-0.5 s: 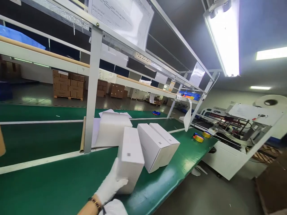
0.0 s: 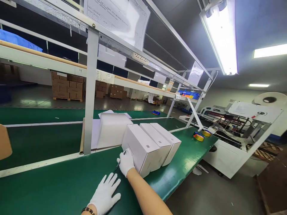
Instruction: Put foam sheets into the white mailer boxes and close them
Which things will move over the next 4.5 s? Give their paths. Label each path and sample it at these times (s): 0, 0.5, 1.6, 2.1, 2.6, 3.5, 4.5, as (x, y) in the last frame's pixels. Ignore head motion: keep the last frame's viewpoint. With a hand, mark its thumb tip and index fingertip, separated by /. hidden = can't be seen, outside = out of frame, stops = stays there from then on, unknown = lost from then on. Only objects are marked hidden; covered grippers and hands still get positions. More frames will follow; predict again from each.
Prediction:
white mailer box: (140, 149) (154, 143) (158, 142) stops
white mailer box: (4, 143) (4, 143) (4, 143) outside outside (82, 193) (78, 194)
white mailer box: (157, 145) (169, 140) (169, 137) stops
white mailer box: (170, 142) (177, 137) (167, 133) stops
black pen: (119, 164) (143, 155) (123, 123) (127, 144) (136, 191) hidden (99, 177)
white foam sheet: hidden hidden (114, 119) (120, 130) (132, 150) hidden (77, 198)
left hand: (119, 191)/(119, 180) (107, 187)/(107, 178) (107, 180)/(107, 172) outside outside/(69, 212) (85, 203)/(90, 187) (78, 191)/(77, 168)
right hand: (118, 160)/(119, 159) (139, 151)/(141, 151) (123, 122)/(123, 122) unknown

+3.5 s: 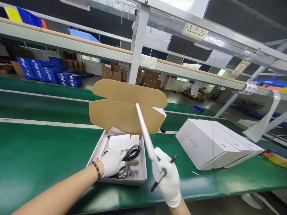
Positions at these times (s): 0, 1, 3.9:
white mailer box: (121, 155) (119, 155) (115, 170)
black pen: hidden (134, 150) (139, 164)
left hand: (124, 162)/(127, 154) (120, 152)/(119, 137) (107, 172)/(112, 156)

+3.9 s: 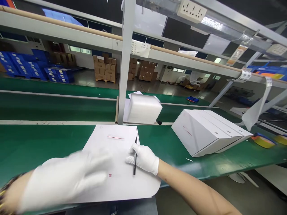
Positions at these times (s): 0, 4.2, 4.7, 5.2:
white mailer box: (112, 164) (103, 150) (141, 140) (170, 133)
black pen: (135, 156) (139, 109) (167, 129) (157, 146)
right hand: (127, 158)/(129, 153) (130, 113)/(132, 121) (150, 112)/(144, 114) (159, 139)/(158, 133)

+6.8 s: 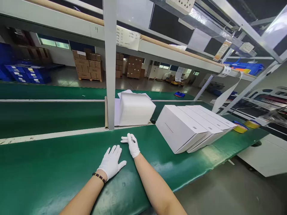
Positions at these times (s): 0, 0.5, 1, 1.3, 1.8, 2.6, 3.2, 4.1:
black pen: (132, 139) (133, 138) (130, 142) (126, 144) (126, 144) (124, 146) (124, 145) (123, 143)
small white strip: (106, 142) (84, 126) (70, 123) (70, 123) (70, 123) hidden hidden hidden
left hand: (124, 161)/(121, 149) (95, 139)/(87, 131) (118, 152)/(112, 142) (118, 153)/(112, 143) (115, 153)/(114, 145) (116, 153)/(115, 146) stops
right hand: (129, 133)/(127, 138) (128, 132)/(127, 137) (123, 137)/(122, 140) (119, 140)/(120, 141) (119, 142)/(119, 144) (116, 142)/(119, 145) (116, 142)/(118, 145) (117, 141)/(116, 140)

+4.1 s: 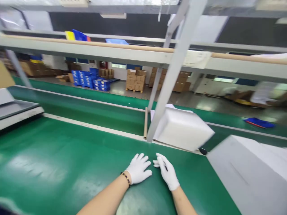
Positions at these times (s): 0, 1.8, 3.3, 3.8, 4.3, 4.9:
black pen: (164, 164) (214, 205) (196, 192) (194, 190) (196, 189) (197, 188)
white foam sheet: hidden (199, 159) (186, 155) (188, 156) (192, 156) (196, 155)
right hand: (159, 159)/(155, 156) (204, 185)/(205, 186) (189, 177)/(190, 184) (184, 172)/(191, 182) (184, 171)/(193, 183) (186, 173)/(192, 183)

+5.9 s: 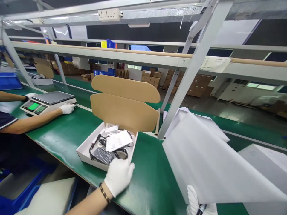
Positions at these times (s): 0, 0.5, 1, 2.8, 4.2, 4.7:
white mailer box: (110, 146) (151, 166) (153, 167) (152, 166) (144, 169) hidden
black pen: (201, 209) outside outside (168, 186) hidden hidden
white foam sheet: (215, 164) (253, 199) (184, 167) (149, 163) (146, 169) (146, 169)
left hand: (132, 164)/(128, 165) outside/(179, 193) outside/(185, 203) unknown
right hand: (200, 190)/(197, 178) outside/(231, 214) outside/(197, 198) (173, 204)/(163, 185) unknown

